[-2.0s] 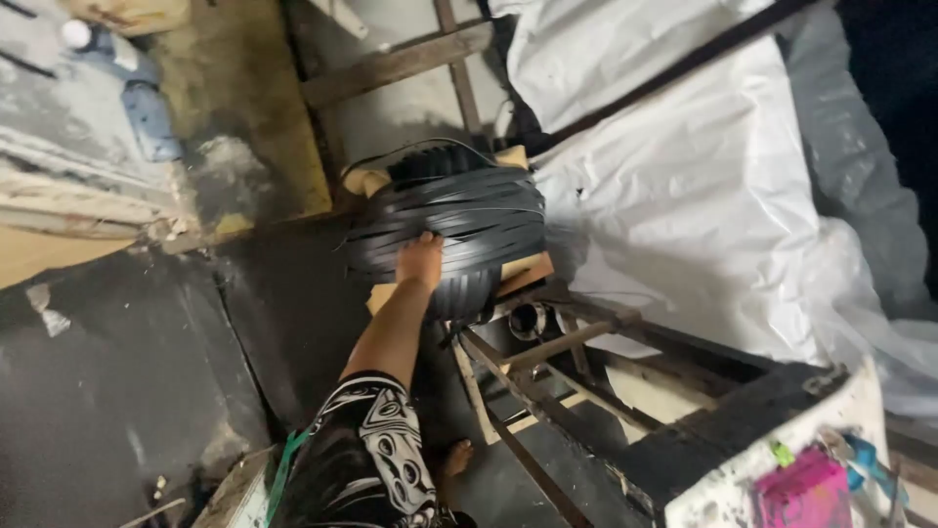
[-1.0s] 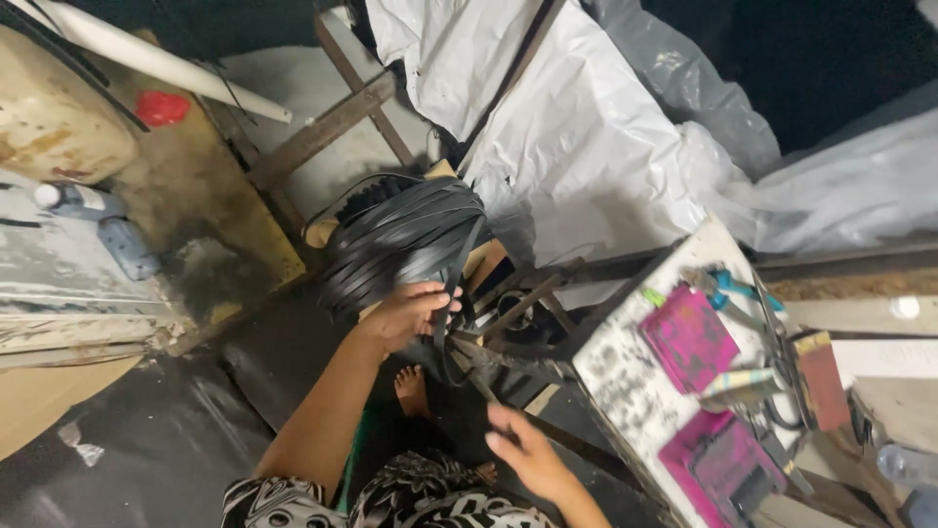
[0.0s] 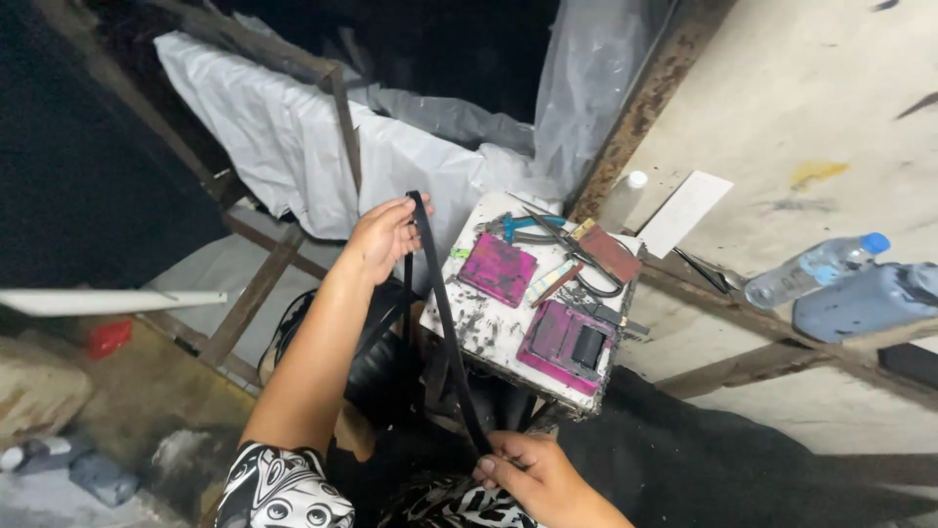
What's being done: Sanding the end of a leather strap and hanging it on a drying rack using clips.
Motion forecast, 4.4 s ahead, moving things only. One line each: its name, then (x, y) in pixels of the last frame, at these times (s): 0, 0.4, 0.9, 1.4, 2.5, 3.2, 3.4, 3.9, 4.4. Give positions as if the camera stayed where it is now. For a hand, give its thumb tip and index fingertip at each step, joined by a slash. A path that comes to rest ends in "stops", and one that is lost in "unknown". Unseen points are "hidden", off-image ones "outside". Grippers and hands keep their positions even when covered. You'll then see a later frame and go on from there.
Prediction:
black leather strap: (437, 286) (493, 273) (523, 327) (511, 309) (537, 317) (562, 342) (562, 344) (568, 335) (560, 345)
reddish-brown sanding block: (605, 252) (605, 252) (605, 252) (605, 252) (605, 365) (580, 484) outside (585, 447) (556, 509)
left hand: (412, 202)/(427, 197) (511, 167)/(521, 165) (486, 355)/(479, 350) (481, 417)/(487, 384) (504, 430)/(507, 374) (522, 491)/(526, 434) (521, 496)/(529, 440) (511, 504)/(521, 453) (511, 502)/(519, 427)
right hand: (483, 462)/(484, 471) (465, 450)/(465, 441) (502, 388)/(509, 390) (567, 317)/(570, 307) (623, 415)/(635, 375) (605, 514)/(616, 481) outside/(601, 527) (594, 492)/(609, 462) outside/(590, 498)

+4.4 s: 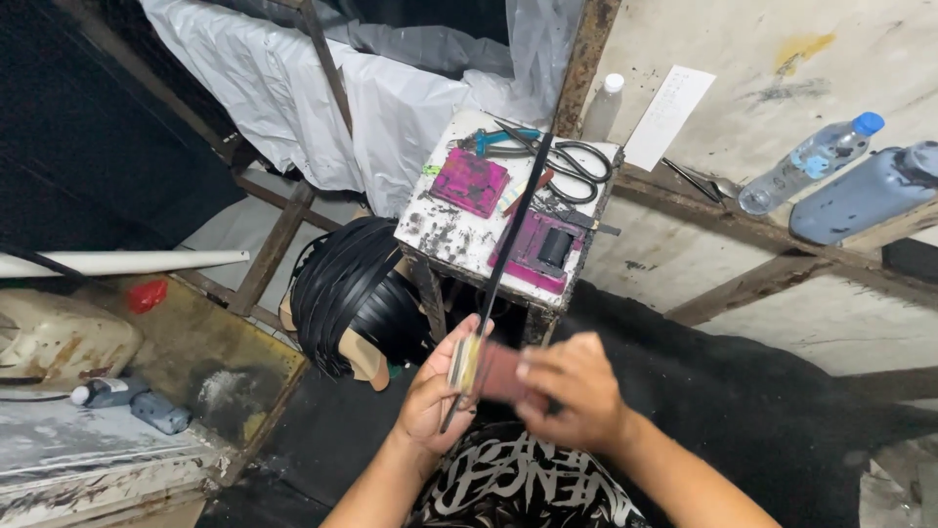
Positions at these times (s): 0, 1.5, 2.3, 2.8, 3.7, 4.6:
black leather strap: (511, 235) (511, 241) (494, 270) (485, 284) (476, 292) (477, 314)
reddish-brown sanding block: (498, 373) (514, 316) (484, 357) (492, 355) (494, 354) (522, 281)
left hand: (463, 373)/(479, 317) (456, 366)/(470, 330) (445, 358)/(471, 312) (458, 346)/(470, 310) (456, 344)/(458, 334) (456, 353)/(467, 313)
right hand: (521, 391)/(527, 360) (523, 346)/(535, 318) (505, 378)/(510, 348) (514, 375)/(515, 346) (516, 376)/(514, 345) (530, 310)/(538, 287)

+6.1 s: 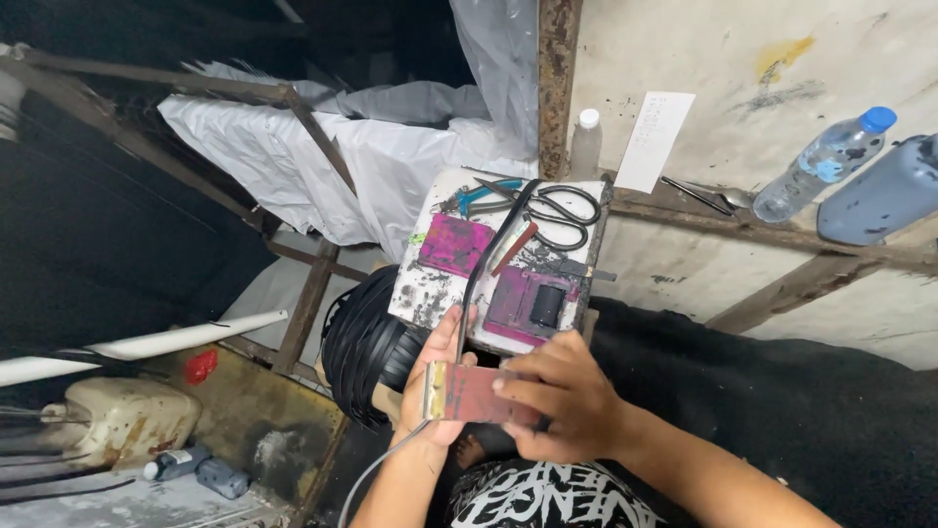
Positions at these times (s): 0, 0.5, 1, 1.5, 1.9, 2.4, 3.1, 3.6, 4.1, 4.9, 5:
black leather strap: (460, 345) (444, 342) (406, 337) (418, 323) (421, 334) (408, 337) (412, 335) (407, 354) (417, 341) (416, 368) (419, 364)
reddish-brown sanding block: (476, 395) (489, 268) (418, 327) (454, 235) (449, 268) (425, 298) (440, 250) (414, 314) (432, 280) (418, 336) (430, 324)
left hand: (446, 366)/(460, 312) (433, 358)/(442, 305) (400, 307)/(420, 272) (411, 324)/(428, 271) (428, 307)/(424, 255) (400, 303)/(415, 259) (416, 301)/(421, 251) (416, 303)/(422, 264) (409, 284)/(422, 258) (400, 335)/(415, 301) (413, 343)/(421, 312)
right hand: (510, 408)/(505, 375) (503, 302)/(502, 274) (447, 347)/(443, 315) (468, 271)/(467, 247) (468, 294)/(467, 260) (460, 311)/(448, 284) (462, 283)/(458, 254) (447, 321)/(439, 296) (454, 309)/(446, 275) (451, 353)/(440, 325) (457, 340)/(448, 313)

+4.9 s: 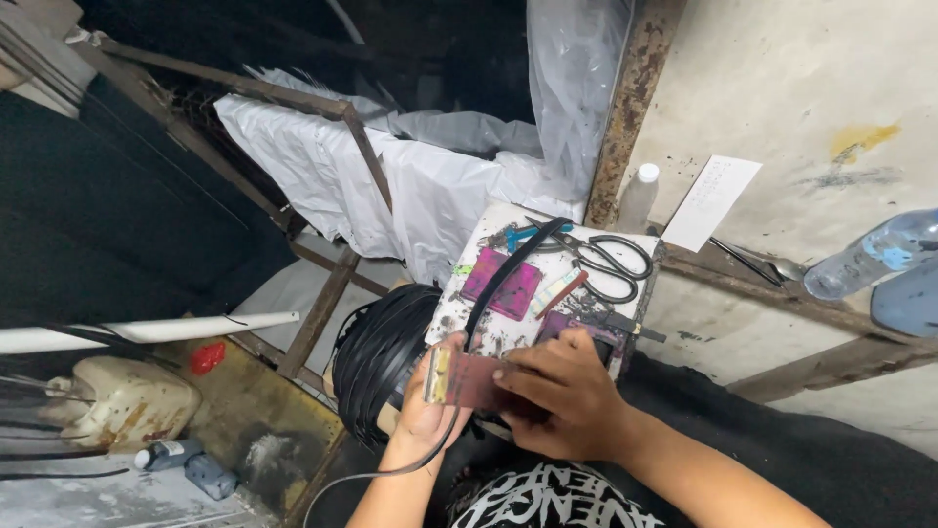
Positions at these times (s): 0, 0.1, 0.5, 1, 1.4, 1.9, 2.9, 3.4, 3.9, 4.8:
black leather strap: (456, 408) (460, 404) (471, 418) (473, 415) (445, 403) (443, 381) (460, 350) (455, 352) (457, 329) (463, 322)
reddish-brown sanding block: (476, 381) (490, 370) (520, 329) (499, 355) (452, 393) (467, 364) (436, 375) (467, 341) (428, 363) (433, 351)
left hand: (445, 372)/(461, 336) (458, 382)/(466, 348) (470, 410)/(479, 347) (469, 386)/(475, 365) (436, 385)/(469, 343) (422, 392)/(462, 352) (423, 377)/(460, 354) (435, 377)/(461, 340) (420, 375)/(456, 335) (440, 365)/(456, 334)
right hand: (508, 404)/(502, 374) (515, 390)/(512, 363) (529, 376)/(531, 351) (513, 389)/(515, 363) (471, 431)/(471, 402) (469, 405)/(477, 382) (450, 402)/(460, 377) (458, 386)/(473, 361) (430, 398)/(445, 372) (433, 385)/(447, 360)

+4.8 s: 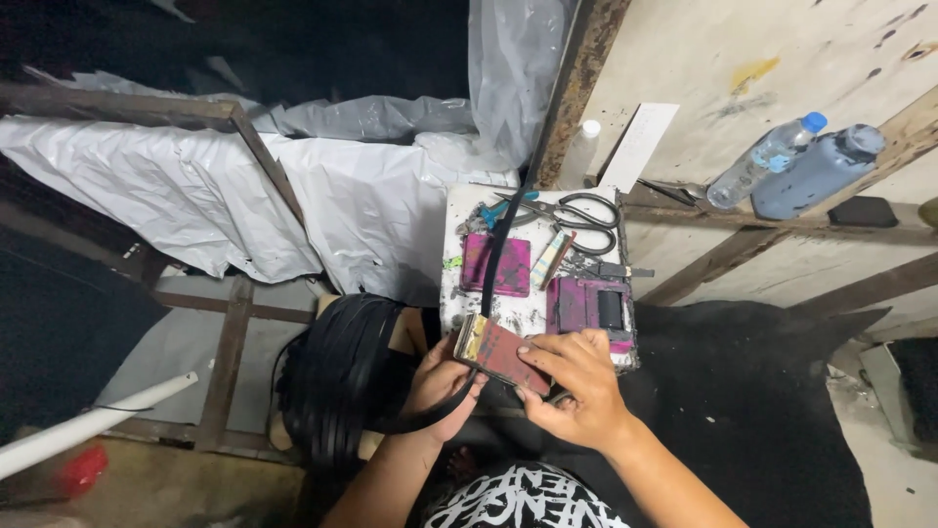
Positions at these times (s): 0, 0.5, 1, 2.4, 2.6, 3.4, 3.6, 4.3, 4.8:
black leather strap: (484, 315) (504, 346) (495, 358) (483, 341) (481, 360) (474, 381) (481, 369) stops
reddish-brown sanding block: (503, 353) (537, 394) (536, 312) (502, 372) (524, 323) (506, 358) (530, 323) (540, 304) (543, 305)
left hand: (475, 367)/(481, 330) (488, 364)/(502, 317) (491, 375)/(497, 324) (466, 342)/(486, 314) (481, 368)/(485, 311) (480, 371)/(479, 321) (475, 359)/(489, 317) (483, 373)/(490, 322) (478, 363)/(493, 314)
right hand: (517, 387)/(523, 357) (562, 409)/(560, 382) (552, 346)/(556, 318) (531, 389)/(530, 363) (536, 368)/(537, 339) (527, 394)/(529, 364) (546, 359)/(549, 333) (553, 337)/(557, 312) (548, 357)/(551, 327)

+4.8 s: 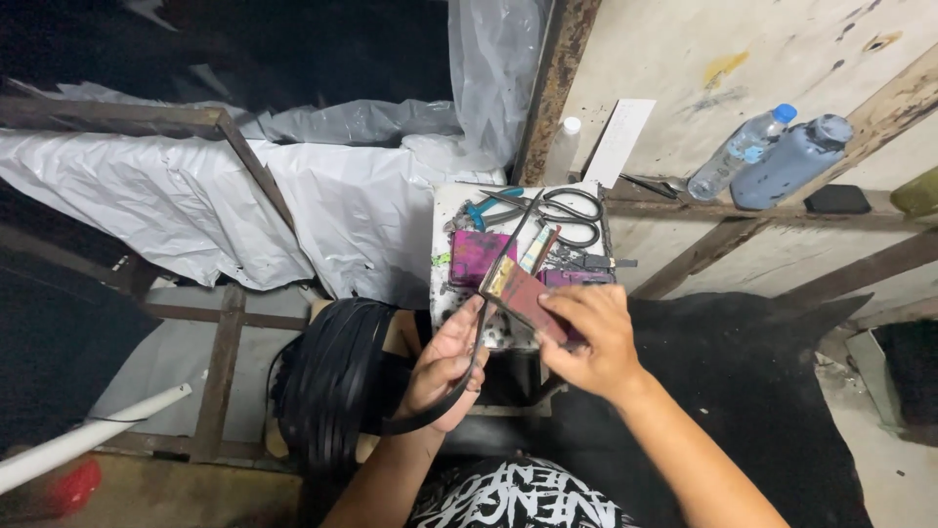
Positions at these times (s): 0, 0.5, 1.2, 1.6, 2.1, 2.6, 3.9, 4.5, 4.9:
black leather strap: (472, 364) (462, 379) (468, 370) (459, 381) (462, 379) (470, 380) (470, 383) stops
reddish-brown sanding block: (526, 299) (483, 369) (496, 347) (484, 365) (497, 353) (524, 304) (533, 289) (532, 305) (567, 271)
left hand: (467, 360)/(481, 312) (459, 370)/(474, 306) (452, 355)/(484, 299) (465, 373)/(477, 309) (461, 355)/(477, 305) (468, 374)/(483, 321) (466, 385)/(491, 322) stops
right hand: (532, 350)/(534, 320) (512, 380)/(511, 353) (522, 374)/(522, 343) (519, 378)/(514, 354) (529, 366)/(525, 343) (537, 345)/(540, 317) (547, 334)/(548, 308) (549, 340)/(555, 310) (573, 306)/(585, 281)

